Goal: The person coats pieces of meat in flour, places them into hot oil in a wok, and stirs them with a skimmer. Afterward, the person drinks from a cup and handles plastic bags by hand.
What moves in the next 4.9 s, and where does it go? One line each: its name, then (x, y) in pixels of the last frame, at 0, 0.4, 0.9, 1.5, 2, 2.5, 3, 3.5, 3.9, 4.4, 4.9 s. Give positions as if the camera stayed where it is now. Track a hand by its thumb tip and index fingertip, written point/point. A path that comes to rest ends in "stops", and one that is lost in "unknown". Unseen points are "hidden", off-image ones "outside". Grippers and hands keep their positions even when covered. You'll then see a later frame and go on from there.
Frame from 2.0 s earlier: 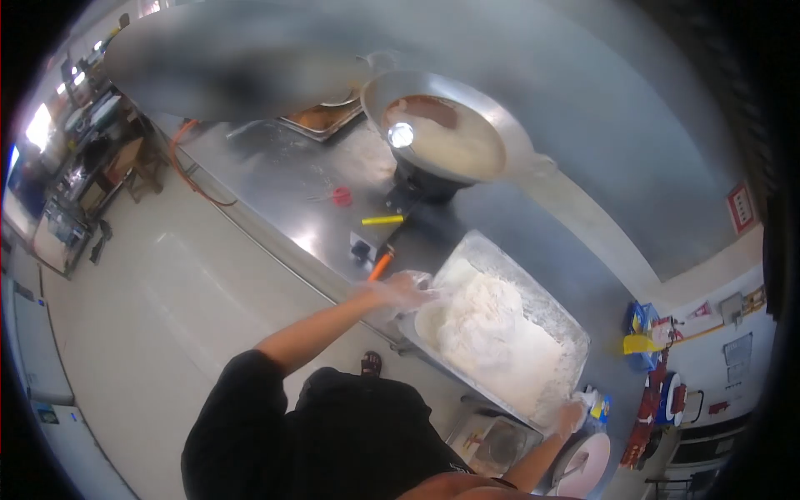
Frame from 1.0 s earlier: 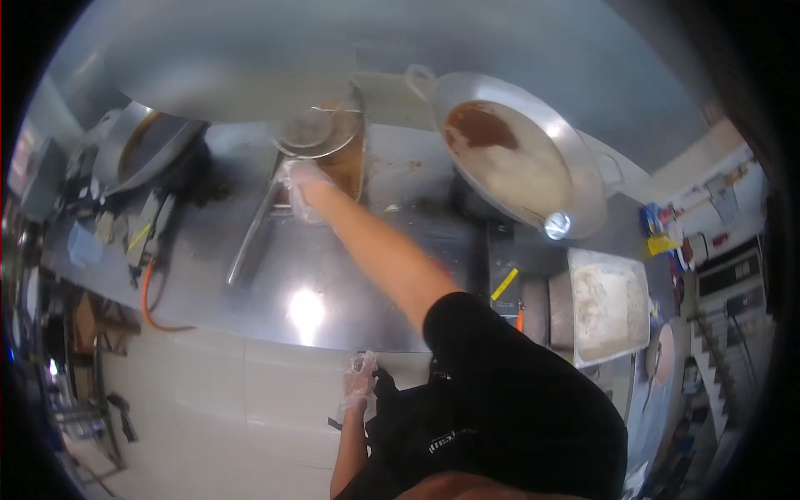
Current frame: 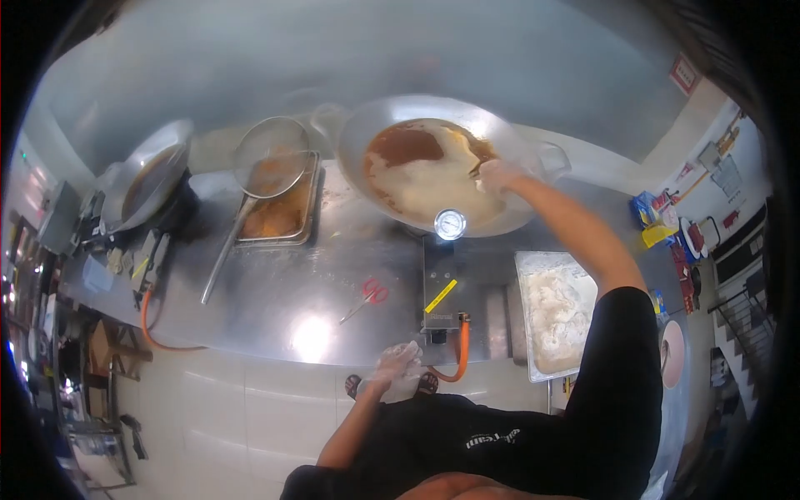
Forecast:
small mesh skimmer: (460, 152) (394, 168) (422, 142) (443, 115) (459, 94) (454, 162) (393, 172) (266, 137) (269, 180) stops
left hand: (415, 347)/(417, 354) (422, 342)/(426, 354) (426, 344)/(428, 350) (425, 350)/(428, 354) (425, 346)/(423, 355) (428, 346)/(426, 355) (439, 342)/(436, 355) (438, 336)/(432, 347) (443, 343)/(440, 350) (446, 342)/(443, 347) (454, 332)/(441, 332)
right hand: (482, 182)/(486, 180) (482, 199)/(483, 197) (502, 193)/(504, 184) (298, 184)/(302, 179) (522, 118)/(528, 120) (485, 202)/(492, 204) (488, 214)/(494, 215) (335, 185)/(345, 185) (282, 213)/(290, 210) (397, 303)/(402, 296) (574, 293)/(572, 293)

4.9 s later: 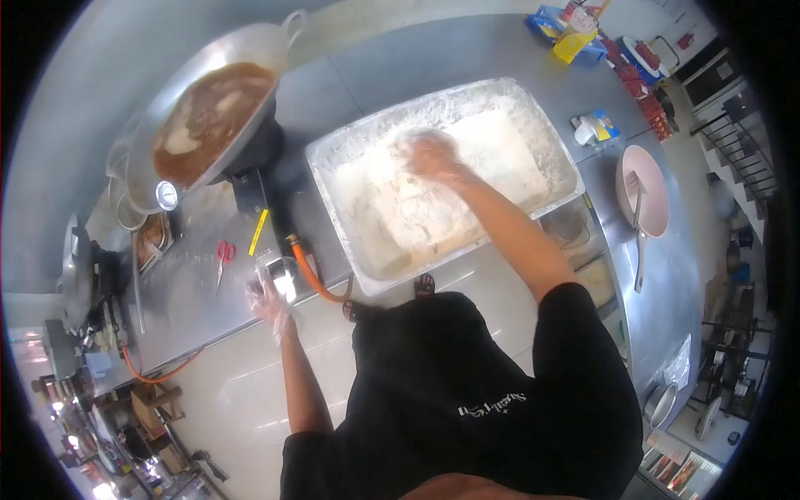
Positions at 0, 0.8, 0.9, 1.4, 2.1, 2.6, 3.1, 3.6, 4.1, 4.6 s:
floured meat piece: hidden (396, 214) (409, 210) (444, 164) (115, 132) (161, 147) hidden hidden hidden hidden
floured meat piece: hidden (398, 183) (405, 181) (494, 148) (182, 75) (190, 128) hidden hidden hidden hidden
floured meat piece: hidden hidden hidden hidden hidden hidden hidden hidden (406, 178) (351, 85)
floured meat piece: hidden hidden hidden hidden hidden hidden hidden (450, 185) (492, 156) (462, 53)
left hand: (272, 267)/(262, 272) (400, 221)/(388, 213) (404, 220)/(388, 214) (430, 182)/(433, 169) (109, 119)/(109, 115) (137, 96)/(133, 91) (393, 161)/(393, 137) (435, 232)/(422, 196) (402, 180)/(394, 156) (339, 78)/(340, 44)
right hand: (418, 153)/(419, 153) (412, 190)/(412, 187) (421, 188)/(422, 184) (504, 155)/(510, 144) (197, 41)/(203, 33) (190, 43)/(195, 40) (458, 138)/(455, 129) (462, 191)/(451, 180) (494, 160)/(487, 151) (461, 47)/(454, 24)

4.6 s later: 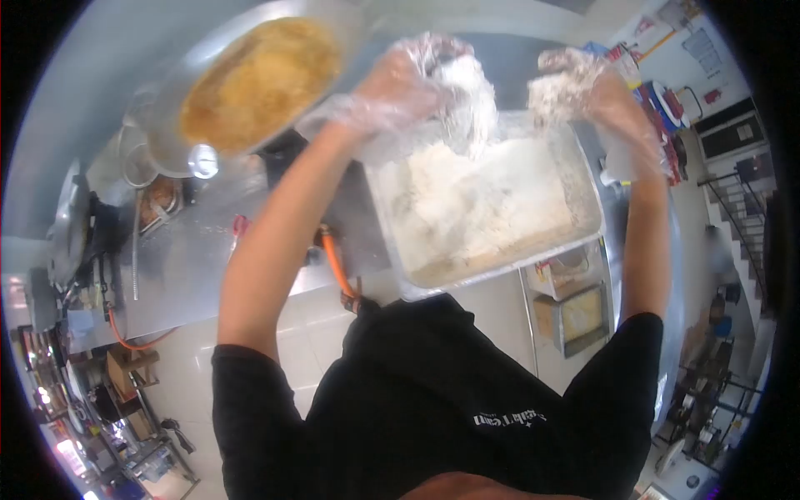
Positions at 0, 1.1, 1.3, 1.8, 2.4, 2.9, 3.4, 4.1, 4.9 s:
floured meat piece: hidden hidden hidden hidden (420, 206) (438, 200) (474, 161) (147, 93) (213, 45)
floured meat piece: hidden hidden hidden hidden (510, 190) (536, 193) (558, 159) (251, 83) hidden
left hand: (461, 93)/(463, 56) outside (447, 66)/(433, 44) (425, 210)/(415, 197) (423, 206)/(417, 197) (435, 203)/(419, 194) (455, 162)/(452, 160) (155, 72)/(153, 74) outside
right hand: (557, 92)/(554, 67) outside (534, 43)/(527, 39) (489, 185)/(484, 182) (512, 197)/(511, 187) (541, 190)/(538, 184) (570, 174)/(578, 165) (254, 62)/(254, 58) (506, 15)/(498, 6)

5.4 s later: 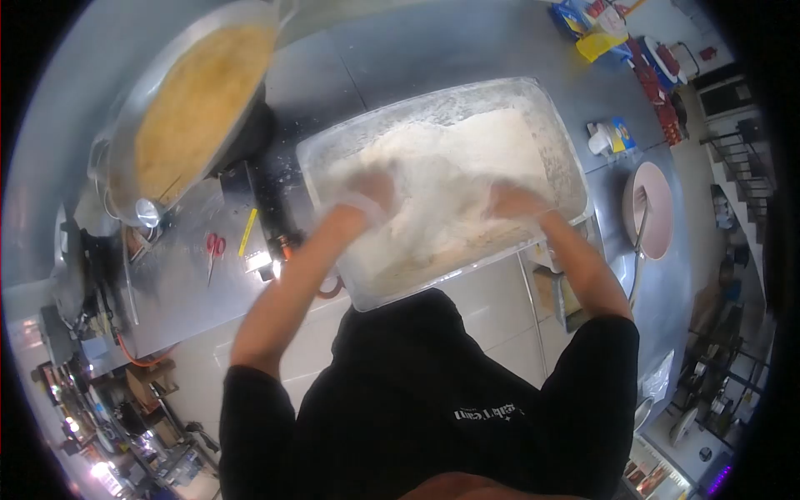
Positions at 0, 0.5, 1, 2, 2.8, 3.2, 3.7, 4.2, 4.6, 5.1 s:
floured meat piece: hidden hidden (375, 198) (338, 114) (94, 170) (125, 122) (159, 94) hidden hidden hidden
floured meat piece: hidden hidden (459, 182) (482, 74) (234, 79) (190, 86) hidden hidden hidden hidden
left hand: (399, 193)/(395, 175) (421, 236)/(413, 224) (387, 210)/(366, 193) (310, 99)/(314, 70) (90, 154)/(89, 147) (118, 107)/(118, 104) (154, 29)/(148, 24) (398, 133)/(396, 121) (414, 182)/(390, 139) (403, 196)/(387, 177)
right hand: (486, 214)/(487, 196) (453, 216)/(447, 203) (475, 183)/(472, 175) (507, 26)/(513, 20) (215, 48)/(222, 38) (176, 15)/(185, 6) outside (462, 153)/(466, 136) (435, 173)/(436, 167) (484, 171)/(481, 157)

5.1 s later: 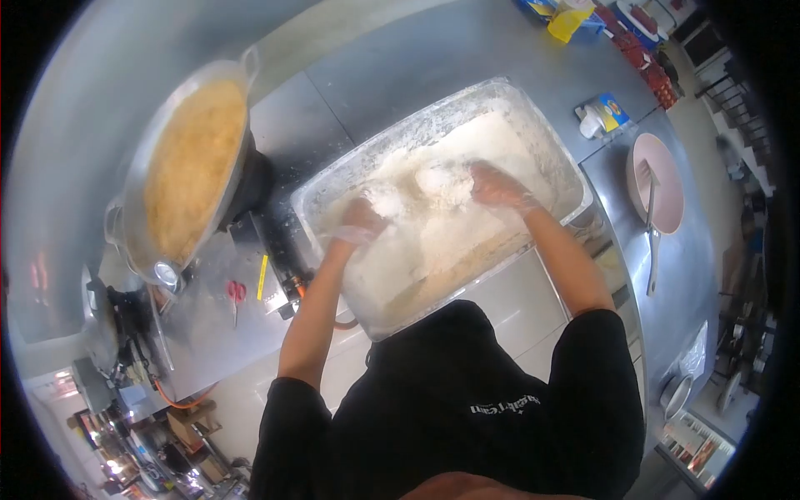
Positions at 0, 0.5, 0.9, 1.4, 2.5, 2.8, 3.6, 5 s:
floured meat piece: (385, 200) (373, 202) (365, 198) (363, 184) (365, 185) (376, 180) (83, 247) (125, 208)
floured meat piece: (444, 184) (433, 175) (434, 162) (466, 168) (460, 177) (482, 143) (143, 139) hidden
left hand: (395, 225)/(378, 209) (373, 210)/(360, 197) (372, 202)/(356, 180) (362, 198)/(351, 172) (364, 199)/(349, 171) (361, 197)/(350, 174) (80, 249)/(71, 232) (95, 176)/(88, 164)
right hand: (470, 185)/(465, 171) (438, 182)/(444, 170) (435, 157)/(434, 156) (468, 172)/(471, 171) (475, 170)/(477, 160) (491, 151)/(502, 127) (136, 117)/(140, 114) (335, 15)/(329, 4)

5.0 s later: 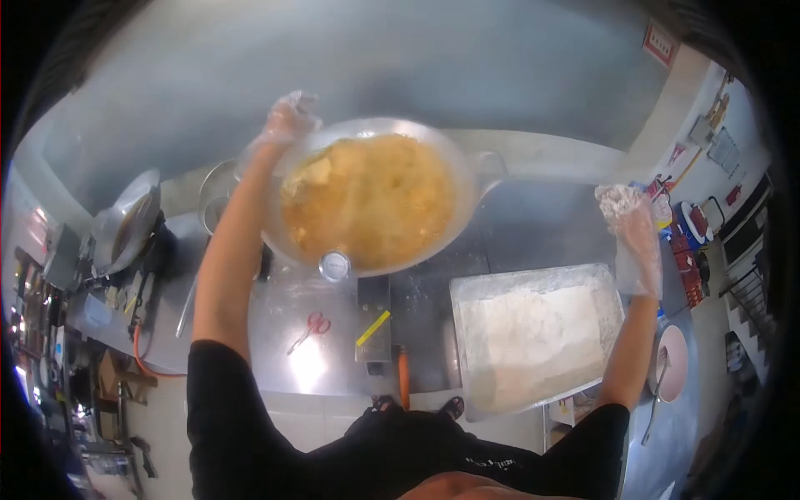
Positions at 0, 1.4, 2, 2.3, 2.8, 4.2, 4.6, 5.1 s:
floured meat piece: hidden hidden (518, 376) (530, 349) (574, 316) (528, 357) (577, 326) (401, 238)
left hand: (313, 117)/(312, 99) (513, 328)/(508, 309) (520, 392)/(519, 375) (510, 370)/(508, 367) (528, 328)/(518, 325) (523, 363)/(522, 353) (502, 369)/(502, 361) (490, 375)/(498, 363)
right hand: (610, 207)/(605, 195) (535, 313)/(532, 308) (536, 377)/(534, 373) (543, 365)/(540, 363) (590, 318)/(584, 313) (531, 366)/(532, 357) (570, 329)/(576, 324) (399, 230)/(401, 226)

